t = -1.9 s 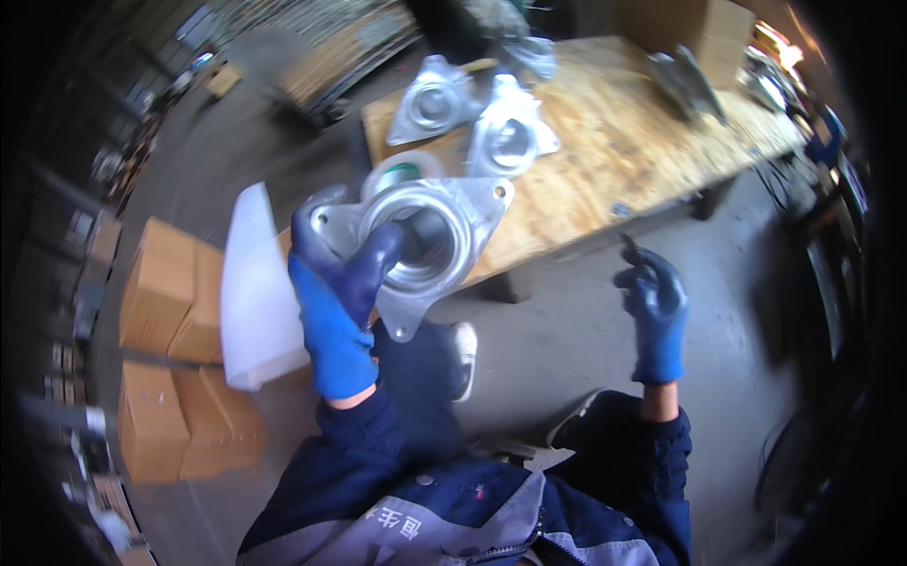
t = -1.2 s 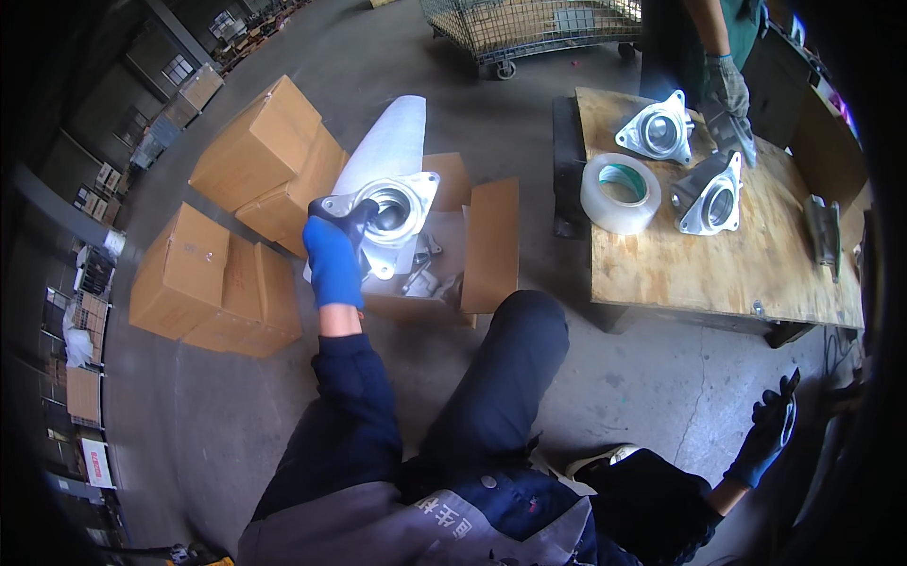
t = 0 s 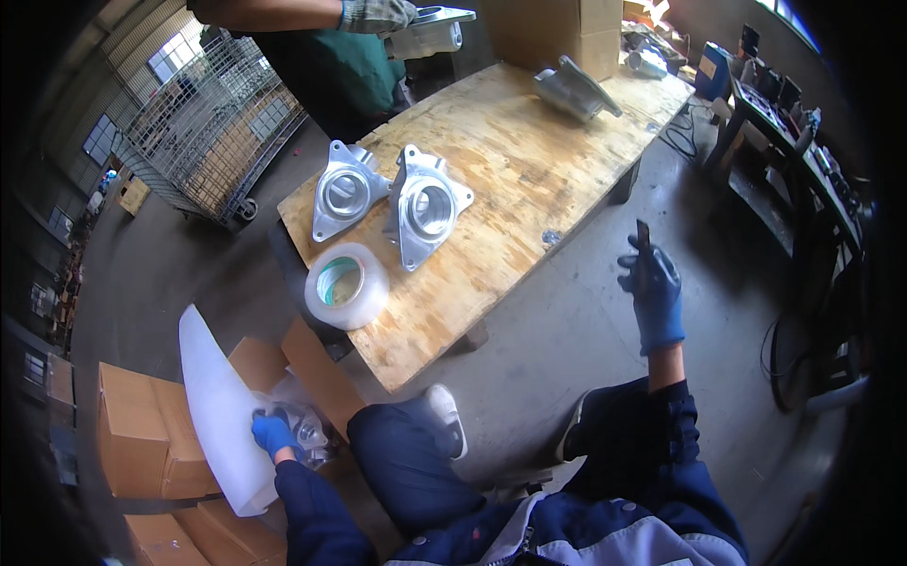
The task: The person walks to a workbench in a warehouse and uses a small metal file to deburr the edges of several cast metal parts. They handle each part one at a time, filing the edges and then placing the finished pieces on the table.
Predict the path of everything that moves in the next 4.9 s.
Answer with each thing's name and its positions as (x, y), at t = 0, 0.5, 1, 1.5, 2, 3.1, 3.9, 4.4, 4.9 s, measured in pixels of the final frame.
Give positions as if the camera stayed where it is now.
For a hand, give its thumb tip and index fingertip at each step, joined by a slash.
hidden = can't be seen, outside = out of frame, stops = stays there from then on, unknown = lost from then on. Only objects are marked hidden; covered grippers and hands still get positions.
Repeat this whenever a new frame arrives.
triangular flanged metal casting: (428, 208) (429, 207) (407, 239) (373, 289) (247, 375) (290, 438) hidden hidden hidden
triangular flanged metal casting: (575, 91) (575, 91) (575, 91) (575, 91) (575, 91) (575, 91) (564, 94) (549, 102) (529, 127)
small flat metal file: (643, 236) (654, 233) (628, 236) (533, 322) (598, 308) (589, 275) (616, 254) (631, 254) (636, 247)
left hand: (277, 406)/(258, 408) (410, 206)/(377, 176) (388, 229)/(376, 211) (367, 291)/(331, 281) (238, 374)/(227, 366) (294, 426)/(293, 429) (562, 94)/(580, 75) (552, 105)/(557, 88) (530, 130)/(531, 119)
right hand: (636, 257)/(631, 240) (657, 243)/(637, 237) (636, 254)/(610, 248) (549, 328)/(528, 335) (606, 312)/(589, 322) (614, 284)/(588, 287) (631, 263)/(607, 264) (638, 267)/(617, 265) (641, 257)/(620, 257)

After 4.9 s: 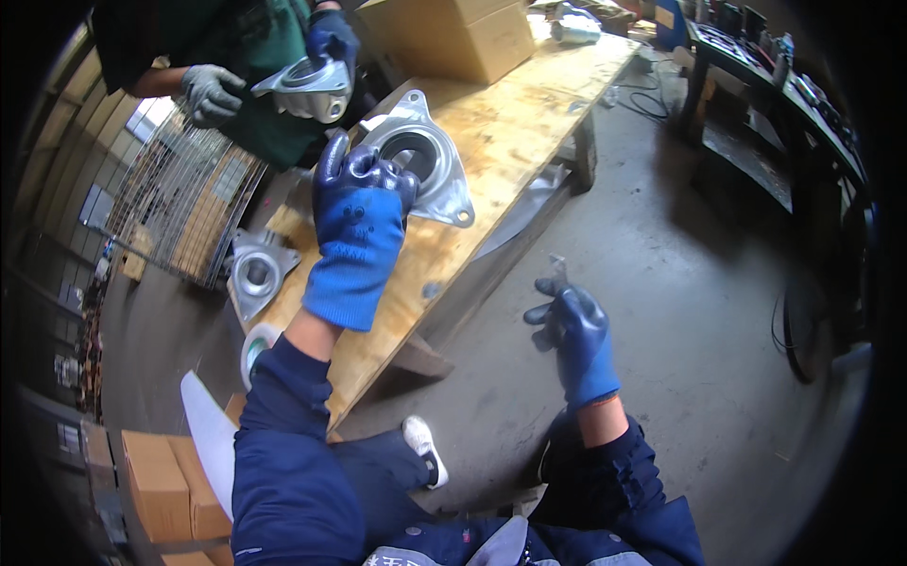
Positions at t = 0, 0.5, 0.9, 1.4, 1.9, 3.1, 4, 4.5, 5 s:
triangular flanged metal casting: (411, 160) (311, 346) (317, 363) (342, 358) (352, 370) stops
small flat metal file: (558, 270) (471, 304) (436, 354) (412, 356) (415, 359) (458, 290) (449, 293) (443, 322) (416, 335)
left hand: (396, 173)/(392, 159) (302, 389)/(299, 361) (343, 388)/(320, 374) (365, 397)/(330, 369) (316, 370)/(293, 331) (324, 369)/(298, 334) (324, 369)/(300, 333) stops
right hand: (563, 284)/(541, 285) (489, 324)/(467, 326) (452, 371)/(432, 374) (420, 376)/(403, 364) (424, 375)/(414, 368) (491, 312)/(466, 293) (480, 311)/(460, 293) (461, 326)/(452, 320) (454, 350)/(422, 331)

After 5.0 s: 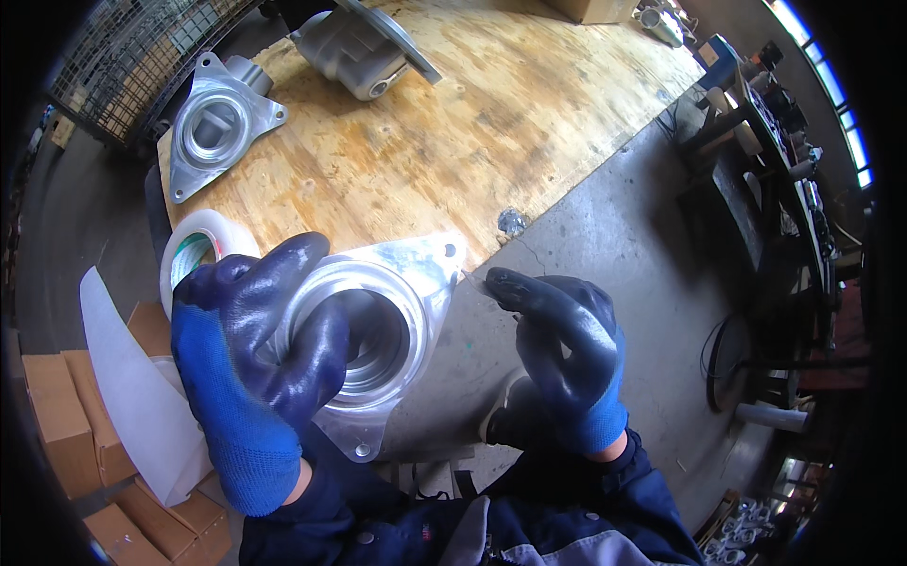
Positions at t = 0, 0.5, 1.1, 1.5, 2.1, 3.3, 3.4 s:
small flat metal file: (485, 287) (466, 280) (468, 284) (490, 296) (478, 312) (472, 308) (472, 308)
left hand: (315, 321)/(299, 256) (323, 334)/(295, 260) (318, 321)/(273, 251) (315, 328)/(287, 256) (319, 336)/(304, 263) stops
right hand: (537, 320)/(505, 286) (514, 323)/(491, 284) (519, 320)/(485, 279) (535, 330)/(512, 306) (532, 350)/(501, 308) (521, 335)/(502, 307) (520, 335)/(501, 308)

